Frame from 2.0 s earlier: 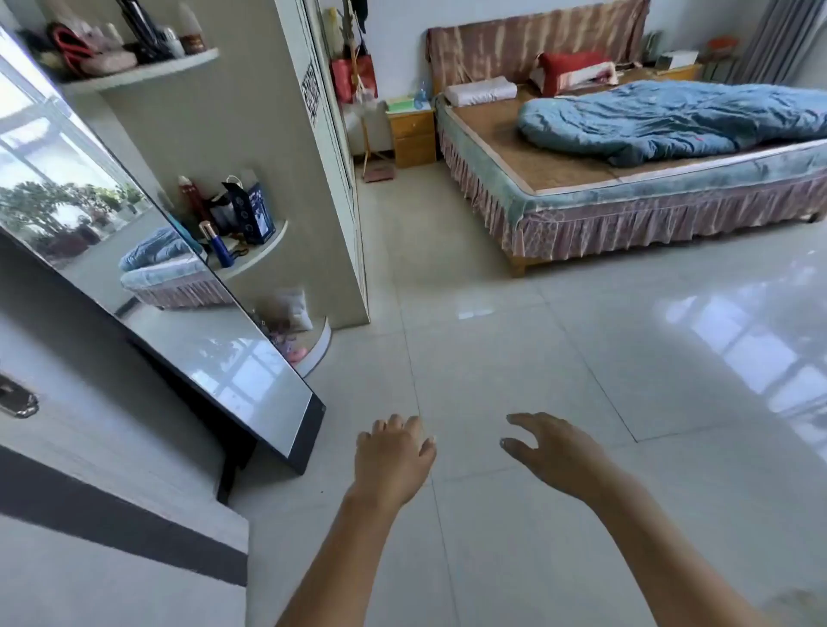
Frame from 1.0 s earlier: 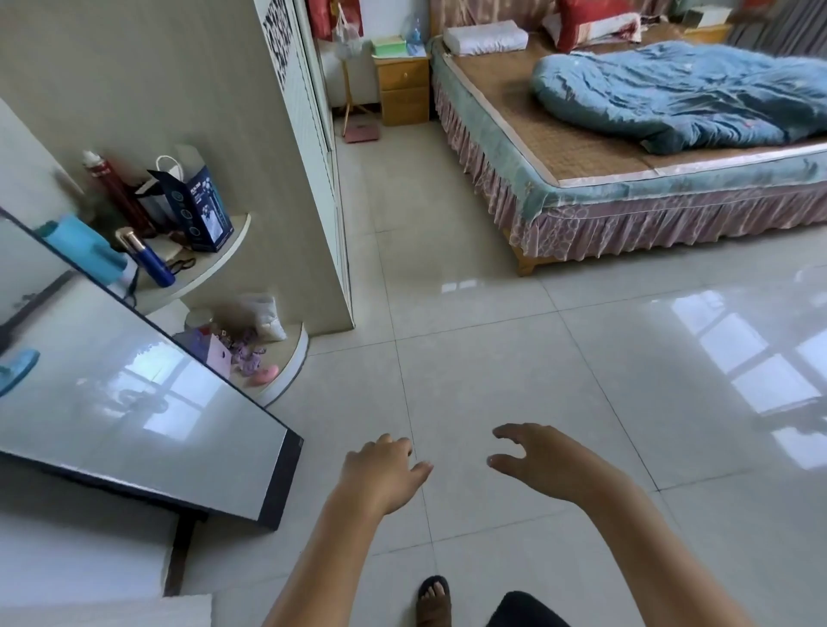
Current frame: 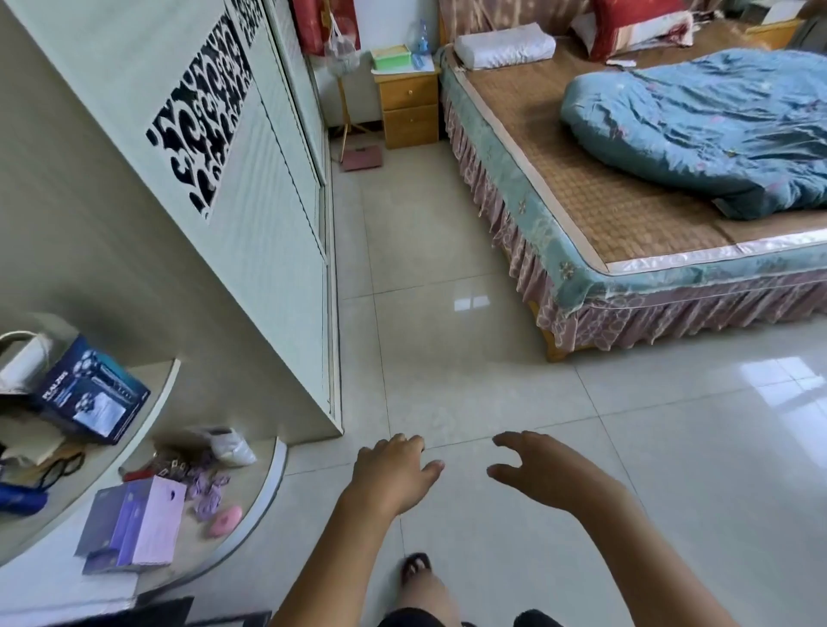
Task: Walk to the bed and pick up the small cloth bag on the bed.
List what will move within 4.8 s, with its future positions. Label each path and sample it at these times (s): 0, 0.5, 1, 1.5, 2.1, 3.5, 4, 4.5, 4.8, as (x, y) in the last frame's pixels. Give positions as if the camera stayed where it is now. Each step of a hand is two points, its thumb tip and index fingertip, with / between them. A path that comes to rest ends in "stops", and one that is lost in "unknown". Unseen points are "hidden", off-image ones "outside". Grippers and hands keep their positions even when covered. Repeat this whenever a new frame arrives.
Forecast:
left hand: (442, 457)/(420, 449) (418, 272)/(405, 279) (433, 176)/(421, 185) (438, 113)/(428, 123) (424, 65)/(417, 75) (452, 16)/(448, 24) (481, 13)/(477, 20) (520, 21)/(517, 27) (551, 47)/(551, 52)
right hand: (487, 462)/(492, 431) (452, 267)/(458, 261) (463, 169)/(467, 168) (459, 114)/(462, 117) (443, 60)/(447, 65) (466, 10)/(470, 16) (491, 9)/(497, 16) (528, 18)/(533, 24) (553, 43)/(560, 48)

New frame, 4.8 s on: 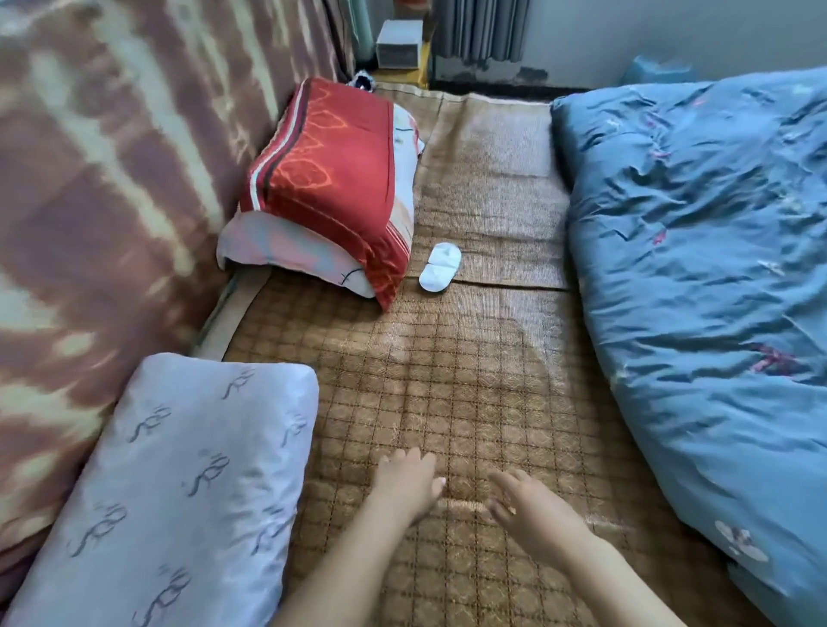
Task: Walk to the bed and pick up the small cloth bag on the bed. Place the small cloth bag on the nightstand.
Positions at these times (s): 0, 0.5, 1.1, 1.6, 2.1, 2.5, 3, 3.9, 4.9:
small floral cloth bag with white lining: (441, 266) (441, 266) (444, 267) (461, 307) (482, 450) (460, 620) hidden hidden outside
left hand: (441, 476)/(424, 462) (445, 369)/(439, 339) (441, 368)/(438, 335) (440, 363)/(436, 335) (446, 435)/(440, 414) outside/(446, 563) unknown
right hand: (483, 497)/(484, 465) (459, 340)/(464, 312) (433, 293)/(433, 277) (463, 336)/(452, 316) (493, 485)/(476, 461) (469, 588)/(463, 601) unknown

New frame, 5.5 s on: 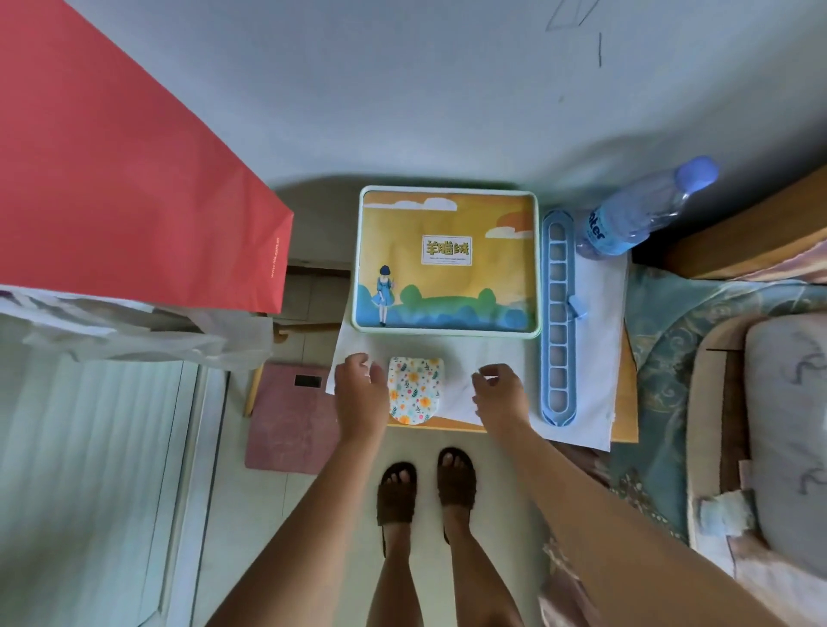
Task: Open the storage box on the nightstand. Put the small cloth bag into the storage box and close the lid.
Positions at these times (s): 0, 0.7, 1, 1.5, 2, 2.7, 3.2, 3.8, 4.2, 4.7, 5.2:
small floral cloth bag with white lining: (415, 389) (415, 389) (415, 389) (415, 389) (415, 389) (415, 389) (415, 389) (415, 389) (418, 383) (425, 397) (453, 271)
yellow illustrated storage box lid: (447, 261) (450, 262) (448, 261) (451, 258) (452, 242) (519, 294) (683, 406) (624, 395) stops
left hand: (373, 356)/(364, 349) (362, 250)/(355, 255) (352, 249)/(351, 253) (353, 259)/(355, 259) (351, 248)/(356, 254) (410, 287)/(413, 292) (620, 423)/(590, 384) (555, 397)/(524, 366) (418, 387)/(408, 361) (415, 387)/(413, 369) (445, 269)/(429, 267)
right hand: (485, 375)/(486, 367) (539, 260)/(540, 260) (548, 258)/(539, 266) (553, 256)/(549, 256) (549, 206)/(544, 209) (612, 279)/(627, 287) (715, 410)/(773, 417) (660, 412)/(715, 397) (593, 396)/(595, 378) (532, 395)/(531, 378) (541, 388)/(537, 373)

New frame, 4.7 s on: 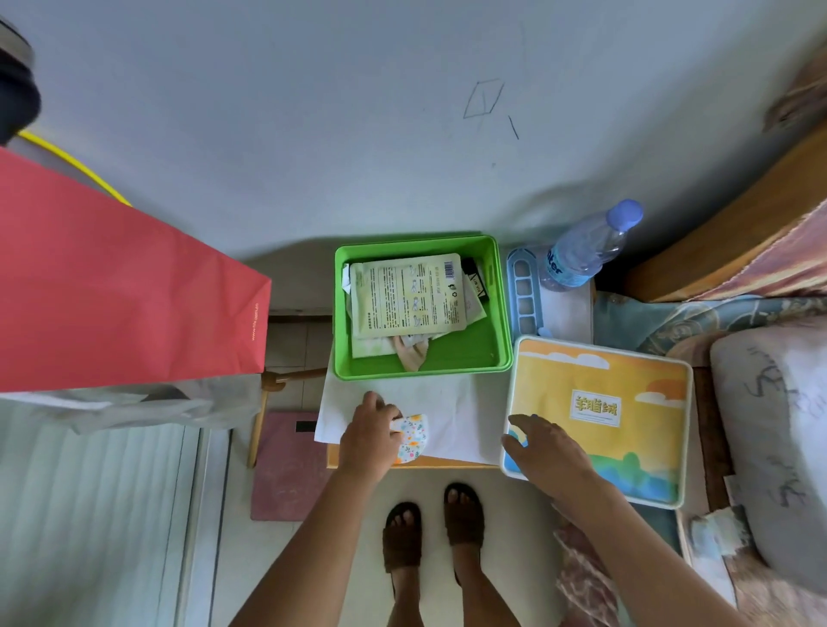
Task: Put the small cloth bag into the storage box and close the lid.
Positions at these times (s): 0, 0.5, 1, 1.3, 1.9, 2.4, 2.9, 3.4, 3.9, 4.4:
small floral cloth bag with white lining: (408, 437) (425, 315) (425, 301) (430, 303) (430, 303) hidden hidden hidden hidden hidden
yellow illustrated storage box lid: (597, 420) (597, 420) (597, 420) (597, 420) (575, 396) (431, 312) (422, 311) (422, 312) (426, 317) (423, 310)
left hand: (398, 429)/(396, 410) (416, 314)/(403, 313) (460, 323)/(447, 305) (520, 406)/(503, 404) (492, 385)/(489, 406) (348, 312)/(354, 316) (337, 312)/(325, 292) (323, 298)/(329, 316) (325, 295)/(336, 324) (329, 291)/(316, 301)
right hand: (506, 428)/(507, 411) (513, 421)/(511, 406) (533, 420)/(528, 408) (562, 430)/(559, 411) (621, 413)/(686, 354) (476, 344)/(516, 308) (470, 324)/(508, 297) (513, 294)/(510, 314) (521, 303)/(514, 322) (516, 304)/(520, 309)

